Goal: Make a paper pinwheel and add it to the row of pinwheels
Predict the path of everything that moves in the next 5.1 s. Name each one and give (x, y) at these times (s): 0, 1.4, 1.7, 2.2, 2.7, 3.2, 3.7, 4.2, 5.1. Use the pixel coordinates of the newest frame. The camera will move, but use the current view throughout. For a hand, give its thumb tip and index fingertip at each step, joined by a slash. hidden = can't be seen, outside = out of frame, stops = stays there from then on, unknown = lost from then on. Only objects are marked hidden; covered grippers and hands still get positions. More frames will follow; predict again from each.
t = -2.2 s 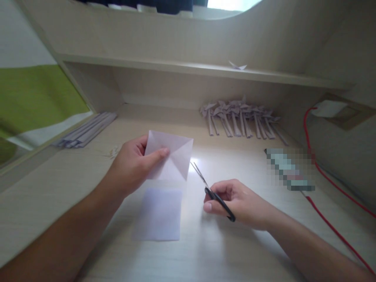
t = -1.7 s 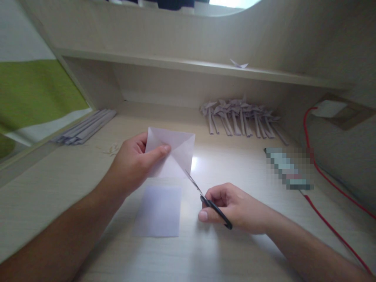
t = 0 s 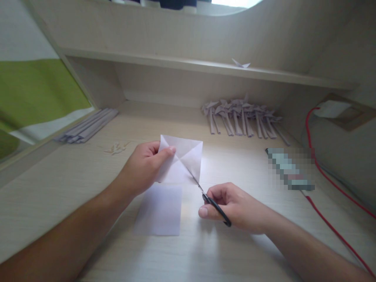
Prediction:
creased white paper square: (180, 159) (181, 160) (177, 153) (193, 184) (202, 173) (187, 151) (180, 145) (181, 146) (186, 150)
black-handled scissors: (207, 197) (207, 195) (208, 200) (229, 167) (232, 165) (218, 173) (212, 191) stops
left hand: (179, 150)/(172, 162) (180, 150)/(174, 163) (174, 144)/(172, 154) (189, 181)/(192, 186) (203, 175)/(194, 188) (181, 153)/(170, 169) (176, 147)/(166, 164) (176, 149)/(165, 167) (181, 153)/(168, 170)
right hand: (196, 217)/(215, 216) (196, 211)/(217, 213) (200, 222)/(216, 219) (207, 183)/(213, 178) (214, 178)/(220, 185) (205, 181)/(208, 192) (201, 212)/(219, 210) (201, 208)/(218, 212) (200, 208)/(218, 212)

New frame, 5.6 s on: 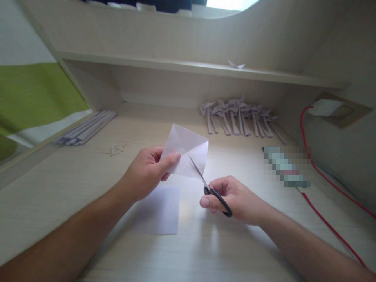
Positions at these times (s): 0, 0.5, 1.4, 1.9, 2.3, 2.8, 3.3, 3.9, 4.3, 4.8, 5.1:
creased white paper square: (186, 152) (185, 152) (176, 140) (197, 198) (201, 173) (176, 145) (181, 147) (181, 147) (180, 147) (186, 152) (185, 151)
black-handled scissors: (209, 189) (209, 188) (209, 195) (225, 169) (233, 161) (210, 184) (208, 190) (208, 190) (208, 188) stops
left hand: (180, 155)/(168, 173) (180, 155)/(168, 172) (169, 141)/(164, 155) (197, 188)/(183, 195) (199, 181)/(190, 192) (173, 151)/(164, 165) (176, 154)/(166, 169) (176, 154)/(168, 169) (176, 153)/(166, 169) (182, 158)/(171, 174) (182, 158)/(170, 174)
right hand: (197, 206)/(214, 209) (197, 204)/(216, 209) (201, 219)/(219, 216) (208, 185)/(214, 186) (216, 170)/(224, 178) (199, 196)/(208, 205) (198, 209)/(215, 210) (199, 207)/(216, 210) (198, 205)/(216, 210) (197, 204)/(215, 211) (197, 201)/(215, 209)

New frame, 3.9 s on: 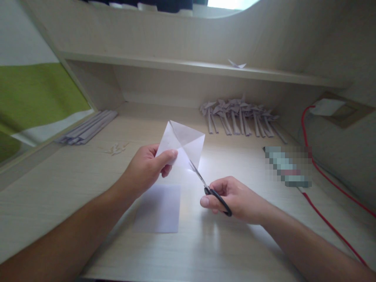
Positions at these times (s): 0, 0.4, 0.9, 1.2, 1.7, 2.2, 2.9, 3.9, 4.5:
creased white paper square: (182, 146) (181, 146) (186, 151) (186, 150) (186, 150) (188, 151) (181, 143) (199, 172) (178, 142)
black-handled scissors: (209, 189) (209, 186) (208, 186) (208, 184) (208, 184) (209, 184) (208, 195) (231, 159) (211, 184)
left hand: (177, 153)/(168, 168) (176, 152)/(167, 168) (183, 157)/(171, 173) (182, 157)/(171, 172) (183, 157)/(171, 173) (184, 158)/(171, 174) (177, 148)/(171, 157) (198, 178)/(188, 191) (174, 147)/(167, 160)
right hand: (199, 206)/(216, 209) (198, 204)/(216, 209) (198, 203)/(215, 209) (197, 200)/(215, 208) (197, 198)/(216, 208) (197, 199)/(217, 208) (197, 214)/(216, 215) (213, 173)/(219, 180) (200, 201)/(214, 206)

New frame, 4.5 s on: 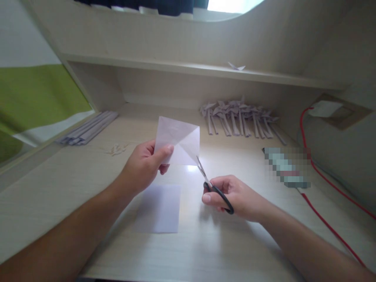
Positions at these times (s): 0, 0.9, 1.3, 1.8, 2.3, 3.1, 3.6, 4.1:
creased white paper square: (177, 143) (181, 146) (181, 146) (184, 151) (184, 151) (184, 149) (182, 146) (185, 147)
black-handled scissors: (210, 185) (209, 187) (209, 187) (209, 187) (209, 186) (210, 187) (216, 177) (212, 177)
left hand: (174, 148)/(167, 160) (177, 150)/(168, 164) (176, 150)/(168, 164) (181, 155)/(171, 169) (182, 155)/(171, 169) (181, 153)/(171, 167) (183, 157)/(173, 167) (189, 162)/(179, 173)
right hand: (199, 201)/(213, 206) (199, 205)/(217, 206) (199, 204)/(221, 207) (198, 204)/(217, 208) (198, 203)/(219, 209) (199, 200)/(219, 205) (224, 185)/(224, 179) (211, 168)/(213, 159)

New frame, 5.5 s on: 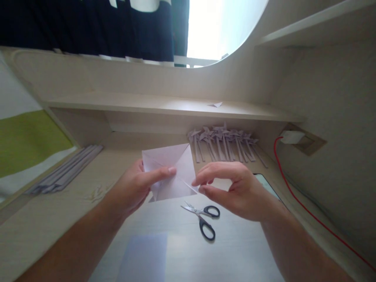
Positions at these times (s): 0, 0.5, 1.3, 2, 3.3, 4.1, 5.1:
creased white paper square: (171, 172) (171, 172) (171, 169) (185, 199) (168, 169) (173, 174) (177, 184)
left hand: (179, 170)/(180, 164) (178, 171)/(179, 168) (178, 169)/(177, 167) (191, 194)/(191, 200) (178, 169)/(178, 170) (183, 172)/(184, 173) (180, 180)/(179, 177)
right hand: (203, 187)/(194, 186) (198, 189)/(196, 188) (199, 178)/(203, 175) (205, 183)/(205, 170) (205, 189)/(194, 192) (199, 191)/(194, 193) (198, 180)/(202, 177)

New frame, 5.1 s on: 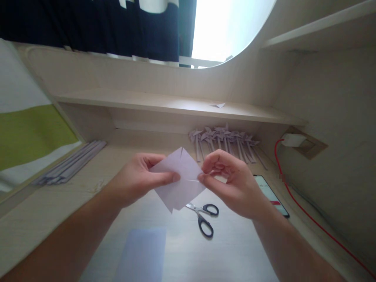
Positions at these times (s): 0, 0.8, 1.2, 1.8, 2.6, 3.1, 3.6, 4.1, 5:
creased white paper square: (179, 179) (173, 162) (174, 164) (176, 166) (178, 165) (179, 163) (180, 162) (181, 163) (178, 196)
left hand: (182, 176)/(181, 173) (179, 163)/(181, 162) (180, 165)/(183, 164) (181, 168)/(183, 167) (183, 168)/(184, 168) (183, 169)/(184, 163) (184, 167)/(185, 162) (186, 167)/(186, 164) (184, 199)/(181, 197)
right hand: (199, 176)/(203, 173) (198, 185)/(193, 183) (201, 185)/(192, 184) (197, 185)/(196, 186) (199, 182)/(194, 183) (199, 178)/(196, 180) (199, 176)/(196, 175) (196, 176)/(199, 174) (196, 212)/(197, 213)

